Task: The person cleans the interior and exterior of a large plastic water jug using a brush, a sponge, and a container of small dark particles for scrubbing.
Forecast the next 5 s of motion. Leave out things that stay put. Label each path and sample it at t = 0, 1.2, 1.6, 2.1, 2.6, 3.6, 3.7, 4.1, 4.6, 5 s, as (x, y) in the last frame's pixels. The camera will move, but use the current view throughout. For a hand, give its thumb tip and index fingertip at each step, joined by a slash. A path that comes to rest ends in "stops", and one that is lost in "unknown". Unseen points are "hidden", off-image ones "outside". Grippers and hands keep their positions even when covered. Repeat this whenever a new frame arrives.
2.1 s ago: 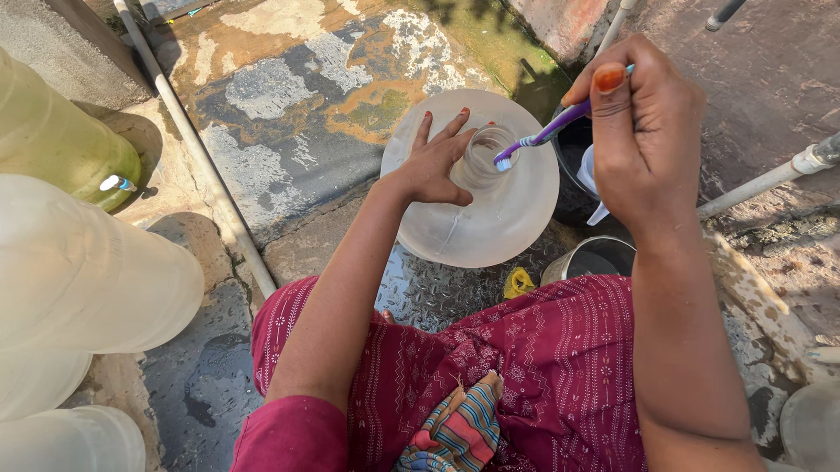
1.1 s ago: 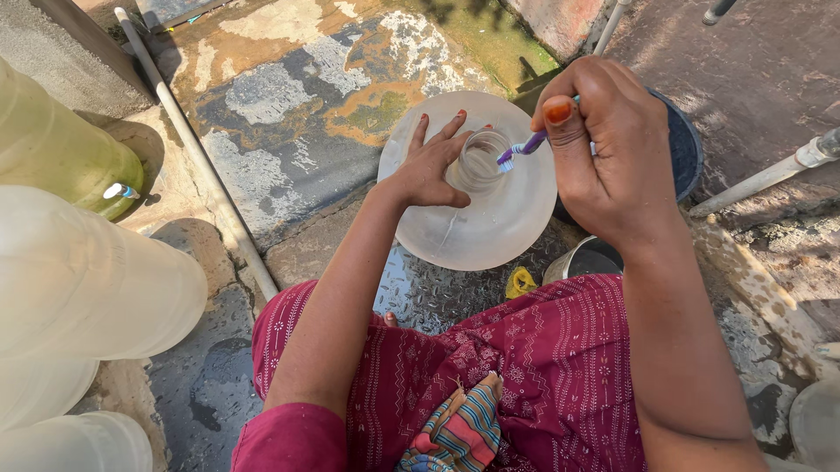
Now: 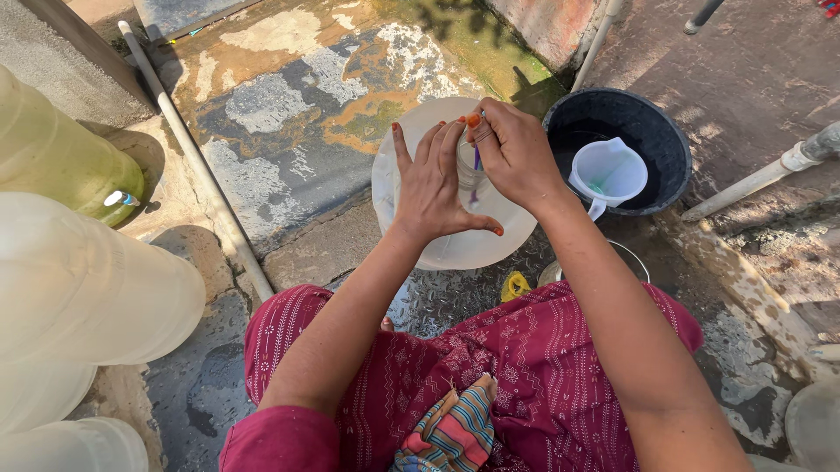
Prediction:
purple toothbrush: (478, 160) (475, 155) (531, 128) (538, 128) (537, 129) (529, 142) (511, 148) (523, 148) (533, 144) (504, 153)
left hand: (505, 233)/(456, 120) (473, 200)/(478, 119) (465, 205)/(484, 136) (468, 204)/(482, 136) (468, 203)/(483, 137) (468, 204)/(485, 141) stops
right hand: (472, 119)/(479, 130) (478, 118)/(482, 132) (570, 70)/(554, 100) (583, 70)/(565, 96) (566, 85)/(560, 114) (530, 113)/(534, 137) (514, 120)/(518, 133) (527, 121)/(534, 139) (540, 114)/(544, 130) (504, 121)/(509, 126)

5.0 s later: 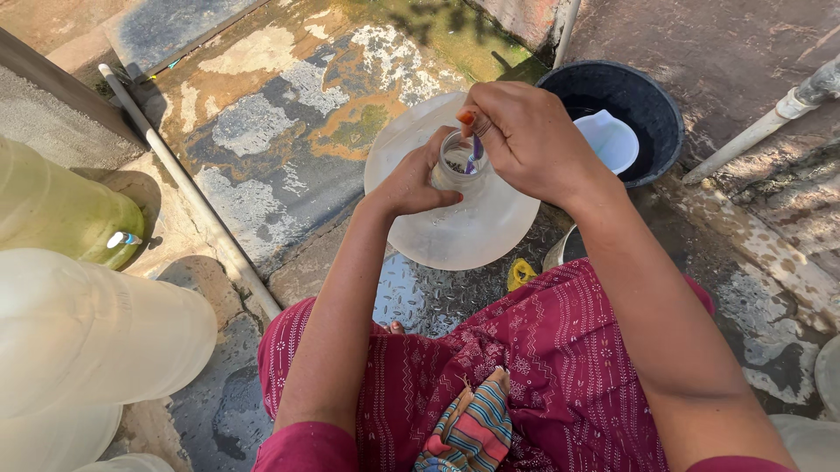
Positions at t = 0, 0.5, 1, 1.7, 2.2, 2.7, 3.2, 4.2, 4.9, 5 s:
large translucent plastic water jug: (453, 182) (453, 184) (442, 181) (431, 190) (430, 186) (435, 189) (434, 186) (434, 186) (439, 187) (442, 188)
purple toothbrush: (476, 148) (475, 155) (446, 146) (459, 170) (462, 140) (471, 147) (462, 151) (458, 164) (460, 179) (459, 185)
left hand: (459, 202)/(464, 138) (463, 205)/(469, 139) (476, 187)/(449, 114) (459, 206)/(467, 131) (457, 198)/(462, 136) (460, 204)/(471, 135) (483, 188)/(459, 127) (460, 206)/(464, 136) (448, 217)/(467, 162) (449, 218)/(466, 172)
right hand: (472, 117)/(477, 121) (469, 115)/(477, 133) (448, 128)/(446, 126) (459, 153)/(456, 150) (490, 103)/(478, 119) (468, 100)/(473, 124) (459, 113)/(463, 125) (460, 124)/(462, 136) (453, 151)/(455, 160) (460, 169)/(453, 163)

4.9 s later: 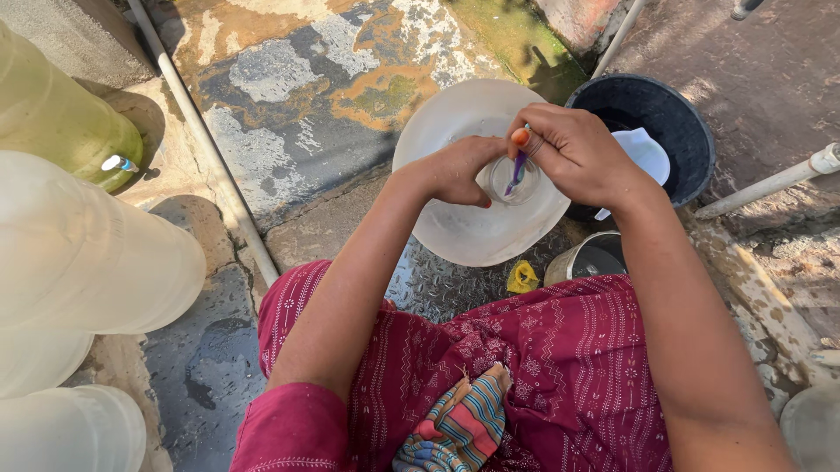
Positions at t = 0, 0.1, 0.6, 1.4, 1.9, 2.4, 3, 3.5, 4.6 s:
large translucent plastic water jug: (483, 173) (485, 175) (476, 152) (480, 173) (477, 163) (485, 174) stops
purple toothbrush: (518, 169) (516, 175) (522, 123) (523, 163) (530, 128) (530, 154) (566, 133) (559, 129) (516, 150)
left hand: (485, 206)/(517, 153) (485, 207)/(513, 163) (508, 176)/(499, 106) (490, 202)/(528, 129) (519, 171)/(503, 108) (496, 205)/(531, 125) (491, 199)/(525, 134) (492, 199)/(525, 134) (494, 196)/(527, 127)
right hand: (519, 138)/(516, 148) (522, 158)/(514, 151) (565, 91)/(540, 105) (526, 138)/(528, 140) (577, 93)/(548, 110) (540, 107)/(534, 135) (630, 70)/(598, 102) (617, 70)/(587, 99) (536, 101)/(530, 122)

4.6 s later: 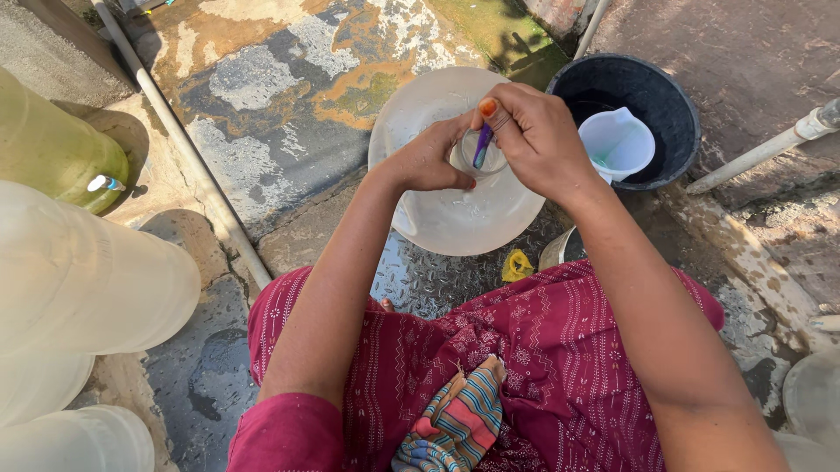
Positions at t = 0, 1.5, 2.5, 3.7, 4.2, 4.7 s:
purple toothbrush: (483, 144) (507, 131) (498, 152) (527, 150) stops
left hand: (472, 190)/(498, 118) (503, 170)/(502, 101) (476, 185)/(498, 134) (480, 189)/(511, 128) (487, 191)/(504, 124) (474, 194)/(502, 133)
right hand: (497, 93)/(495, 114) (504, 77)/(506, 111) (494, 87)/(498, 123) (546, 115)/(539, 142) (560, 87)/(544, 121) (578, 84)/(556, 129)

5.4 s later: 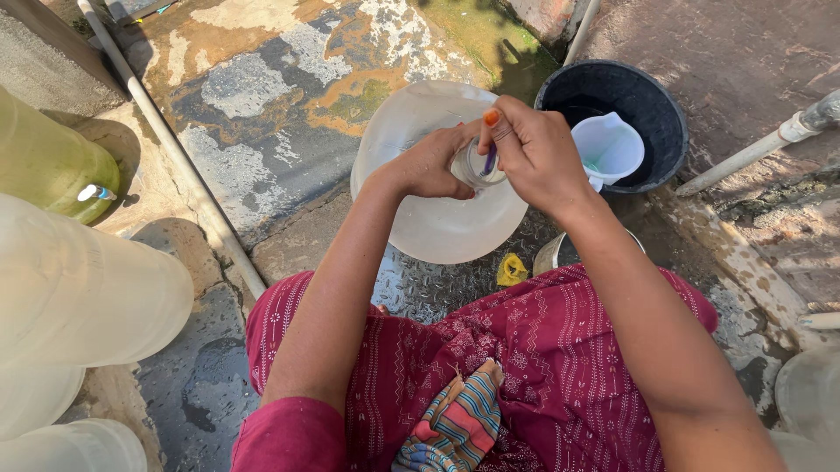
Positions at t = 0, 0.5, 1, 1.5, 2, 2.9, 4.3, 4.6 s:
large translucent plastic water jug: (442, 173) (443, 173) (445, 160) (450, 154) (449, 168) stops
purple toothbrush: (491, 157) (488, 159) (493, 141) (492, 132) (492, 147) (487, 156) (486, 161) (514, 159)
left hand: (470, 198)/(490, 142) (468, 198)/(491, 143) (493, 184)/(477, 94) (483, 169)/(464, 108) (459, 198)/(476, 133) (461, 197)/(476, 125) (462, 201)/(482, 133) (461, 201)/(483, 136)
right hand: (496, 103)/(496, 129) (484, 104)/(492, 130) (496, 100)/(494, 129) (505, 98)/(493, 125) (512, 89)/(499, 122) (489, 103)/(488, 126) (489, 130)/(496, 138) (536, 125)/(537, 150)

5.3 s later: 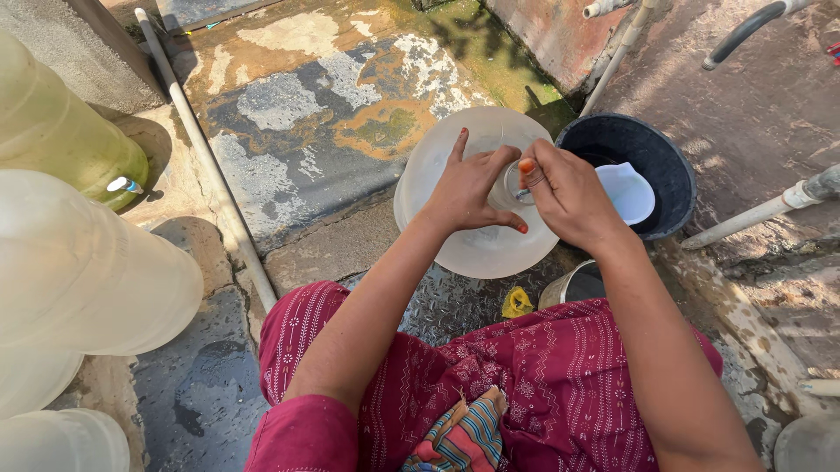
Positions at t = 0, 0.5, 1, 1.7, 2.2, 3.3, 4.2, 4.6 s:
large translucent plastic water jug: (480, 193) (468, 209) (467, 203) (468, 209) (474, 200) stops
purple toothbrush: (524, 191) (515, 205) (523, 193) (544, 175) (536, 179) (519, 190) (522, 186) (520, 193)
left hand: (521, 229)/(517, 163) (490, 236)/(519, 179) (517, 219)/(521, 155) (488, 226)/(520, 169) (489, 222)/(521, 171) (492, 228)/(528, 175) (494, 226)/(530, 168) (490, 232)/(528, 178)
right hand: (530, 156)/(537, 168) (518, 169)/(526, 176) (523, 160)/(531, 176) (577, 129)/(571, 159) (562, 143)/(560, 168) (521, 154)/(536, 175) (526, 146)/(533, 148) (543, 184)/(531, 173)

